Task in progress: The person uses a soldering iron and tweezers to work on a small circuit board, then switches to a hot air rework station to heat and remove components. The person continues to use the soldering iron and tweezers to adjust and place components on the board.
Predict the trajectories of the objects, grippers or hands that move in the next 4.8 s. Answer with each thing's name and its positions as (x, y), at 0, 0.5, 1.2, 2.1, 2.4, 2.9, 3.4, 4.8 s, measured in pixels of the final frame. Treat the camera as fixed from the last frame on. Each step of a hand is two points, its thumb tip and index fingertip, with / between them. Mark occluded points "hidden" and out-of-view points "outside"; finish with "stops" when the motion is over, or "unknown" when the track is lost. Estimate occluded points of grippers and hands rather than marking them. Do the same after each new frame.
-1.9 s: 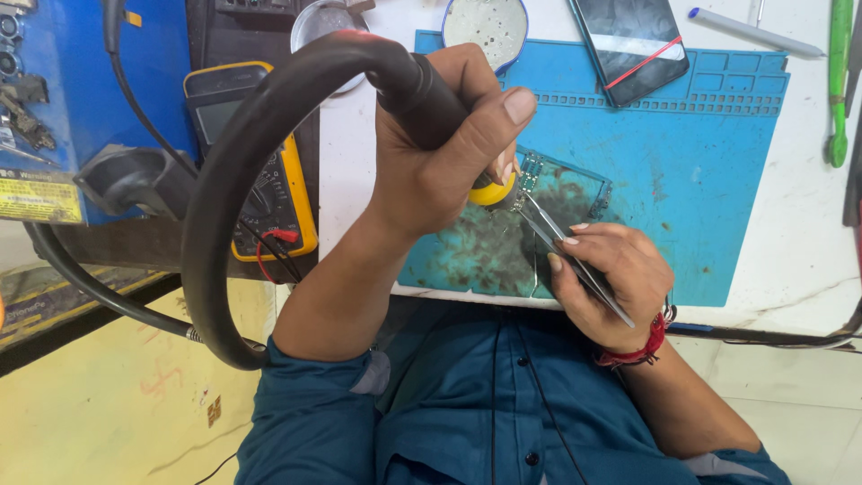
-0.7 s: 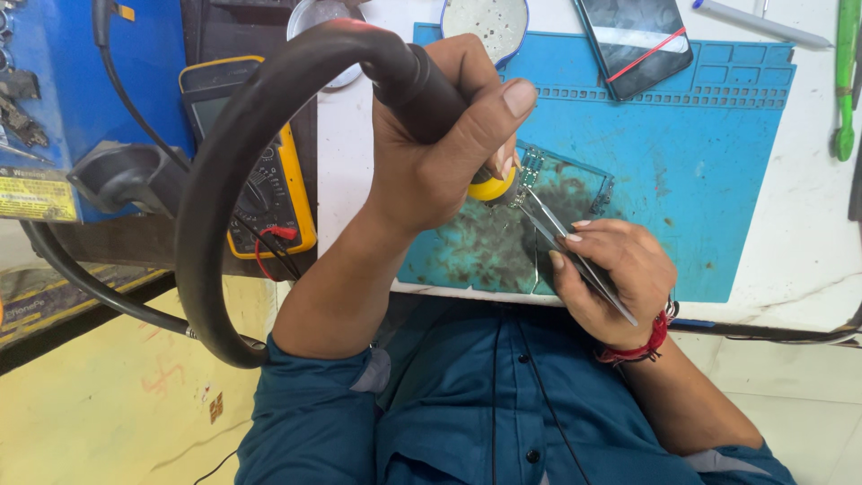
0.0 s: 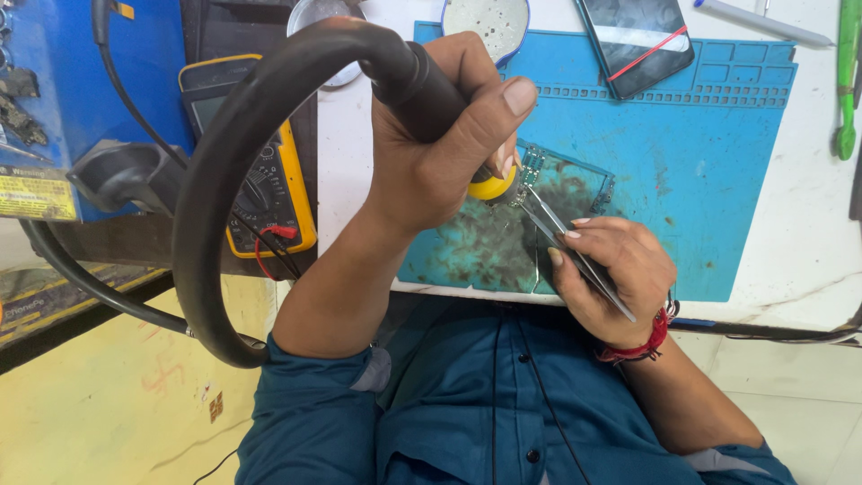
hot air gun with black handle and yellow collar: (450, 129) (448, 128) (447, 127) (445, 127) (443, 125) (433, 122) (426, 119) (449, 119)
metal tweezers: (578, 256) (579, 257) (579, 258) (581, 257) (580, 257) (580, 257) hidden (612, 237)

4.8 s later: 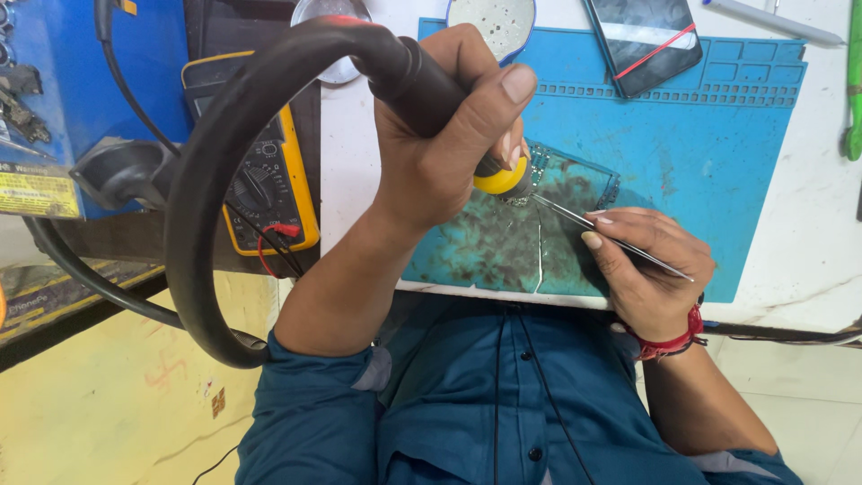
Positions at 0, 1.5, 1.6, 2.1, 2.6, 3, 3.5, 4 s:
hot air gun with black handle and yellow collar: (451, 119) (244, 275) (182, 291) (118, 207) (125, 155) (136, 176) stops
metal tweezers: (614, 238) (672, 186) (673, 190) (669, 192) (664, 193) (665, 198) (666, 204) (622, 304)
left hand: (518, 82)/(486, 132) (150, 401)/(184, 331) (116, 429)/(147, 327) (81, 345)/(128, 221) (88, 269)/(117, 193) (157, 263)/(232, 191) (390, 215)/(340, 164) (547, 284)/(570, 252)
right hand: (591, 235)/(599, 221) (650, 179)/(666, 163) (652, 185)/(670, 167) (645, 187)/(664, 168) (640, 191)/(663, 171) (640, 197)/(663, 179) (642, 203)/(663, 185) (587, 284)/(607, 276)

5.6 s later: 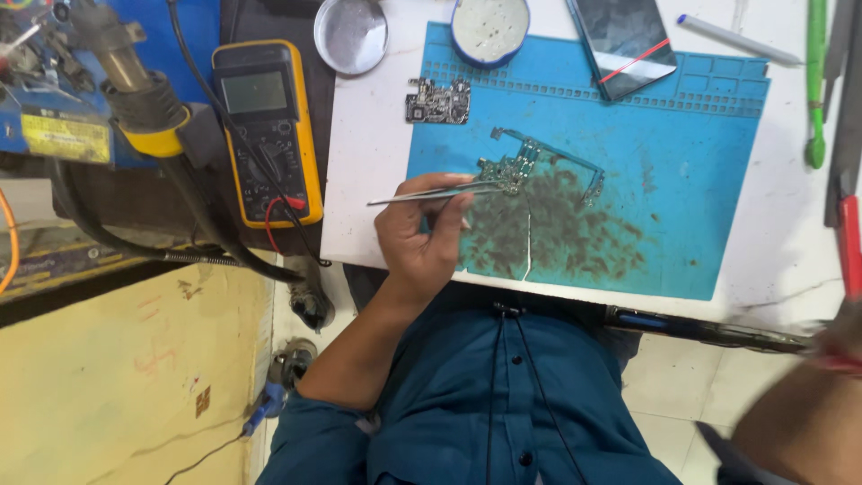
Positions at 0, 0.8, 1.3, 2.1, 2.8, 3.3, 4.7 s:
metal tweezers: (434, 194) (451, 179) (454, 179) stops
left hand: (470, 197)/(458, 179) (483, 179)/(472, 168) (487, 179)/(474, 166) stops

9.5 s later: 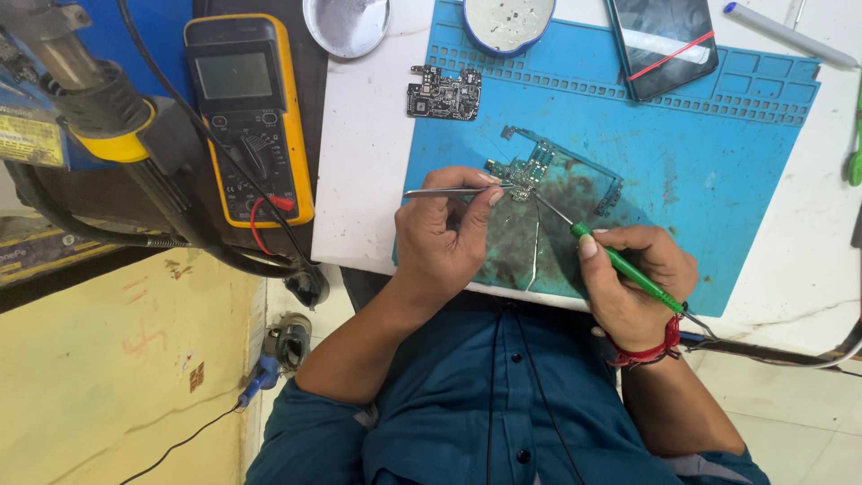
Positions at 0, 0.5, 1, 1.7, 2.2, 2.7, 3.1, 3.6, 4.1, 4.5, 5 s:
metal tweezers: (462, 191) (462, 192) (462, 191) (462, 191) (455, 190) (414, 48) (411, 51) (408, 50) (410, 46) (405, 45) (404, 101)
left hand: (494, 190)/(481, 179) (494, 189)/(481, 179) (494, 189)/(481, 179) (493, 190)/(481, 177) (491, 190)/(479, 175) (449, 42)/(432, 36) (445, 45)/(431, 38) (440, 38)/(426, 37) (444, 38)/(432, 34) (435, 35)/(421, 33) (426, 98)/(409, 94)

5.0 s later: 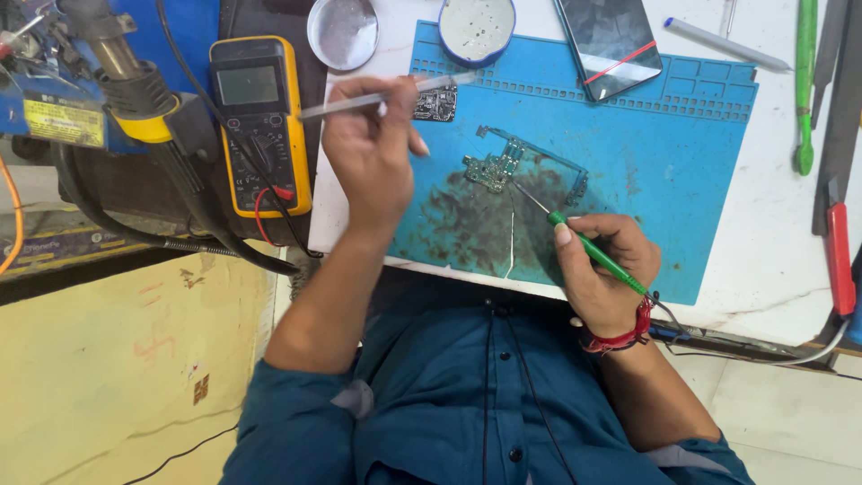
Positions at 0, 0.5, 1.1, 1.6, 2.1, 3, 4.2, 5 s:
metal tweezers: (388, 96) (442, 194) (447, 193) (445, 192) (445, 192) (449, 193) (445, 194) (442, 193)
left hand: (406, 93)/(392, 90) (470, 191)/(457, 188) stops

